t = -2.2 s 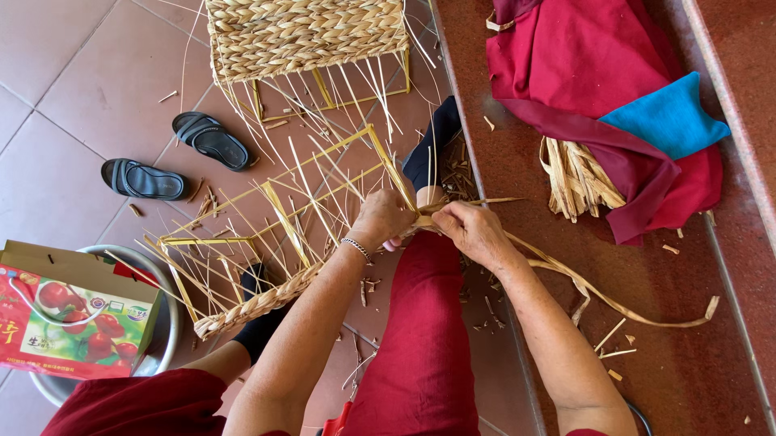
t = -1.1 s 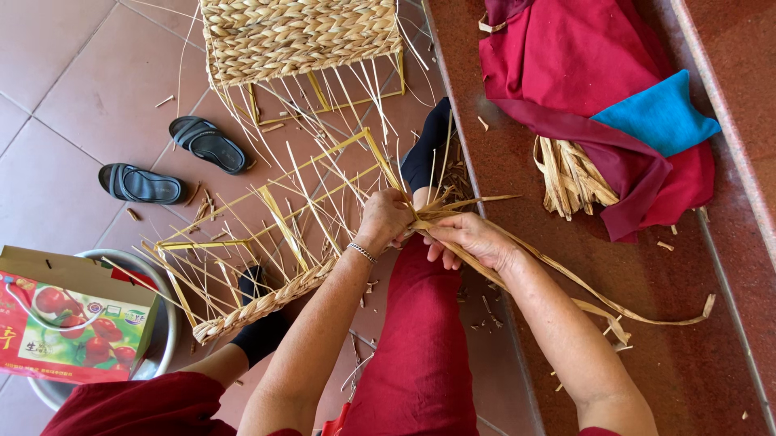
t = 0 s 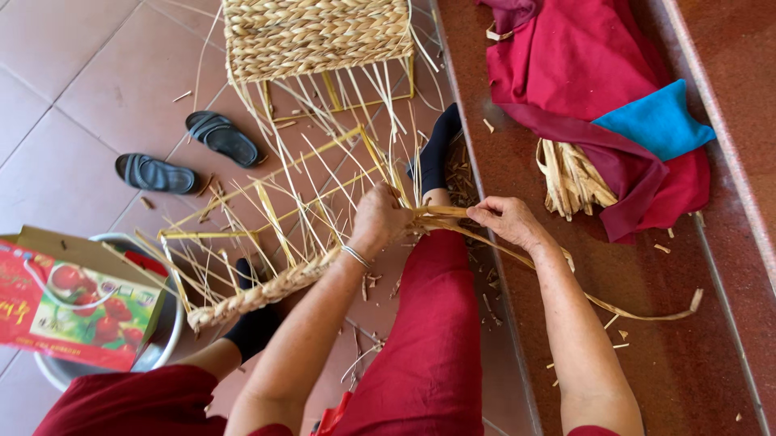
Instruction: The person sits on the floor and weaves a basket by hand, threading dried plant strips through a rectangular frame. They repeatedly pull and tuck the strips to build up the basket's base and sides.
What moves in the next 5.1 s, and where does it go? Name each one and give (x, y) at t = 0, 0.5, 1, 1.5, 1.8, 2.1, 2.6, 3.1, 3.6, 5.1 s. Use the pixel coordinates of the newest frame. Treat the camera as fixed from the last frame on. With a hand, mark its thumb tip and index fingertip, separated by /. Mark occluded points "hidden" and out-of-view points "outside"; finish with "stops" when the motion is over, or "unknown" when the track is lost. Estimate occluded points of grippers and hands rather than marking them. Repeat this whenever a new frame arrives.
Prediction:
partly woven basket with yellow wire frame: (285, 230) (303, 194) (309, 189) (347, 233) (362, 250) (351, 253) (364, 249) (358, 253) (346, 261) (347, 259)
bunch of long dried weaving strips: (485, 234) (364, 225) (327, 261) (356, 307) (368, 330) (366, 330) (355, 325) (364, 327) (370, 317) (371, 337)
left hand: (410, 215)/(393, 200) (275, 229)/(273, 202) (237, 259)/(227, 227) (283, 300)/(277, 288) (283, 320)/(284, 310) (279, 332)/(280, 321) (303, 289)/(301, 284) (288, 330)/(283, 319) (314, 339)/(305, 315) (307, 341)/(310, 315)
right hand: (462, 210)/(467, 212) (402, 211)/(411, 215) (388, 240)/(404, 233) (431, 284)/(447, 280) (441, 313)/(458, 309) (439, 313)/(460, 303) (340, 331)/(329, 299) (346, 312)/(339, 309) (318, 321)/(316, 313) (338, 308)/(337, 308)

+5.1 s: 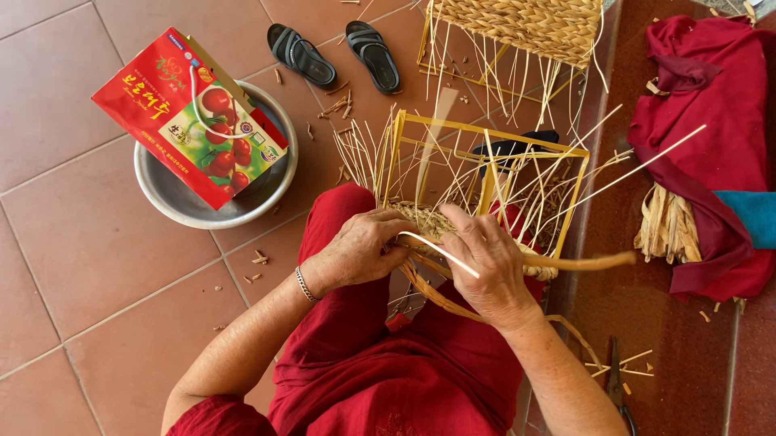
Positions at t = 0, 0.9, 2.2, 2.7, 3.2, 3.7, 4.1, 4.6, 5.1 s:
bunch of long dried weaving strips: (467, 272) (469, 268) (449, 275) (433, 276) (439, 283) (450, 276) (476, 269) (497, 263) (482, 268)
left hand: (405, 253)/(418, 232) (417, 238)/(406, 232) (412, 257)/(413, 224) (399, 238)/(391, 229) (402, 226)/(399, 194) (399, 229)/(391, 189) (417, 233)/(425, 227) (411, 263)/(428, 242) (401, 246)/(415, 228)
right hand: (444, 238)/(447, 236) (437, 236)/(451, 239) (435, 243)/(439, 245) (424, 248)/(451, 251) (430, 263)/(445, 263) (410, 287)/(417, 272) (447, 259)/(458, 252) (450, 252)/(452, 245) (458, 251)/(476, 249)

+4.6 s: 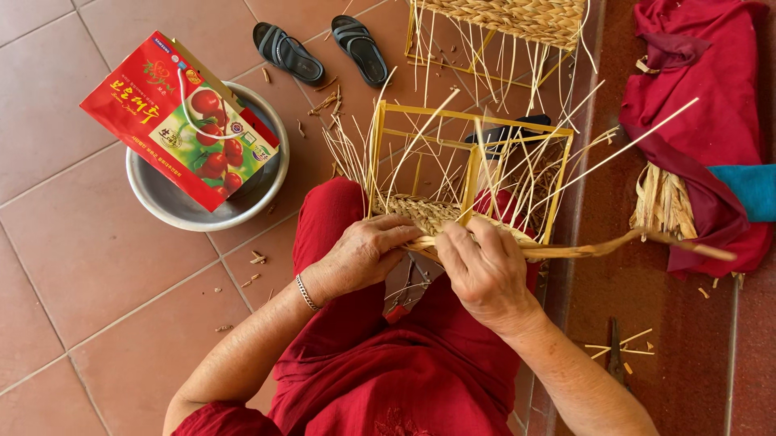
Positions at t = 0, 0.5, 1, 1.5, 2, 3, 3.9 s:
bunch of long dried weaving strips: (491, 251) (477, 256) (475, 254) (464, 266) (450, 265) (454, 269) (458, 272)
left hand: (407, 255)/(422, 233) (397, 239)/(409, 220) (406, 239)/(405, 233) (412, 215)/(417, 212) (409, 218)/(416, 189) (422, 223)/(416, 218) (427, 230)/(420, 225)
right hand: (444, 242)/(446, 234) (453, 241)/(471, 238) (425, 233)/(446, 234) (438, 248)/(453, 255) (452, 249)/(462, 249) (477, 234)/(473, 218) (461, 159)/(450, 161)

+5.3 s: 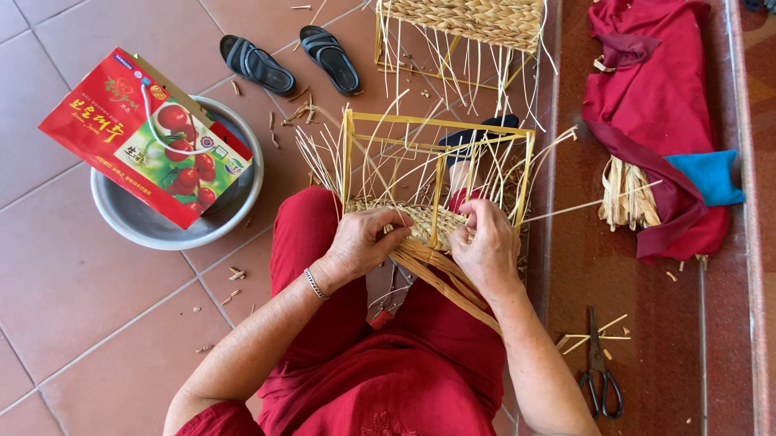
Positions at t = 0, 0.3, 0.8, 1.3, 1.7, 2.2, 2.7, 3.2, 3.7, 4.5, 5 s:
bunch of long dried weaving strips: (443, 276) (430, 270) (477, 259) (477, 264) (475, 261) (461, 274) (447, 261) (449, 252) (471, 253) (458, 238) (453, 239)
left hand: (408, 232)/(405, 224) (410, 238)/(405, 230) (389, 245)/(413, 227) (419, 259)/(408, 238) (400, 250)/(401, 241) (406, 231)/(396, 226) (409, 230)/(401, 226) (413, 230)/(405, 200) (426, 261)/(428, 245) (412, 220)/(399, 197) (410, 217)/(404, 204)
right hand: (464, 224)/(464, 210) (444, 234)/(452, 233) (451, 251)/(461, 242) (457, 242)/(465, 234) (426, 249)/(439, 232) (423, 249)/(441, 258) (430, 271)/(448, 260) (451, 263)/(450, 248) (467, 257)/(467, 239) (437, 234)/(436, 228) (449, 217)/(457, 224)

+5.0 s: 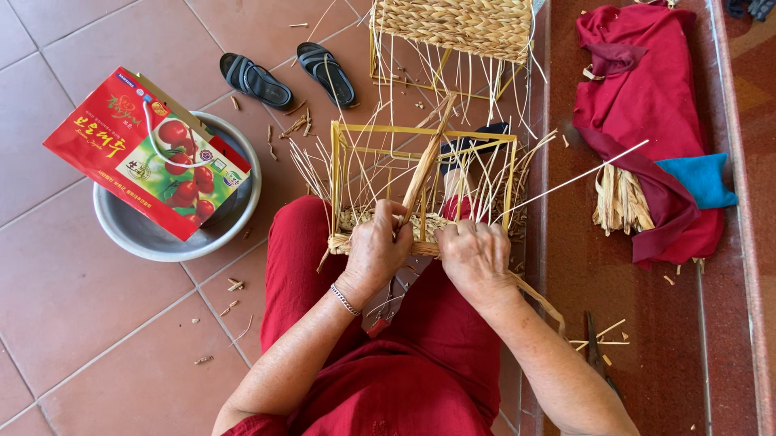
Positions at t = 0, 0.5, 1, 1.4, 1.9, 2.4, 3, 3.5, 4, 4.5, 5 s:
partly woven basket with yellow wire frame: (421, 193) (422, 194) (419, 196) (419, 194) (421, 192) (421, 196) (400, 197) stops
bunch of long dried weaving strips: (449, 246) (435, 236) (443, 240) (446, 249) (455, 256) (456, 265) (469, 282) (458, 279) (442, 273) (445, 278) (447, 282)
left hand: (405, 224)/(399, 212) (426, 240)/(413, 243) (402, 266)/(408, 234) (399, 265)/(416, 236) (387, 257)/(389, 234) (335, 225)/(326, 235) (317, 222)/(308, 229) (374, 244)/(371, 237) (419, 232)/(404, 240) (420, 247)/(428, 253) (420, 229)/(416, 223)
right hand: (445, 224)/(453, 231) (431, 223)/(430, 217) (452, 229)/(453, 228) (443, 248)/(443, 244) (489, 242)/(474, 257) (505, 253)/(498, 283) (605, 307)/(584, 304) (517, 324)/(514, 326) (452, 264)/(461, 258) (464, 233)/(465, 239) (477, 249)/(479, 249)

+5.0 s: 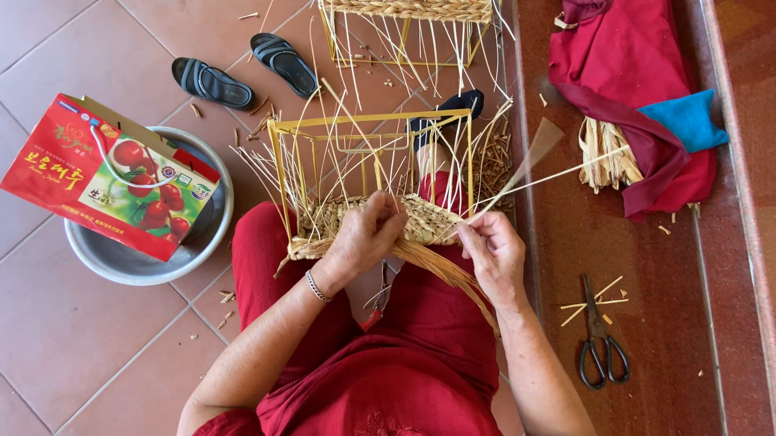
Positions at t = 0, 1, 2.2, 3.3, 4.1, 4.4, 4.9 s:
partly woven basket with yellow wire frame: (373, 188) (392, 183) (392, 187) (389, 188) (404, 183) (404, 181) (396, 183)
left hand: (402, 216)/(397, 211) (368, 218)/(362, 203) (361, 216)/(360, 241) (344, 209)/(344, 232) (280, 225)/(285, 214) (354, 260)/(354, 246) (385, 217)/(381, 217)
right hand: (463, 228)/(465, 228) (465, 209)/(467, 208) (451, 220)/(445, 225) (445, 221)/(444, 231) (456, 210)/(453, 210) (459, 208)/(456, 208) (445, 212)/(441, 207)

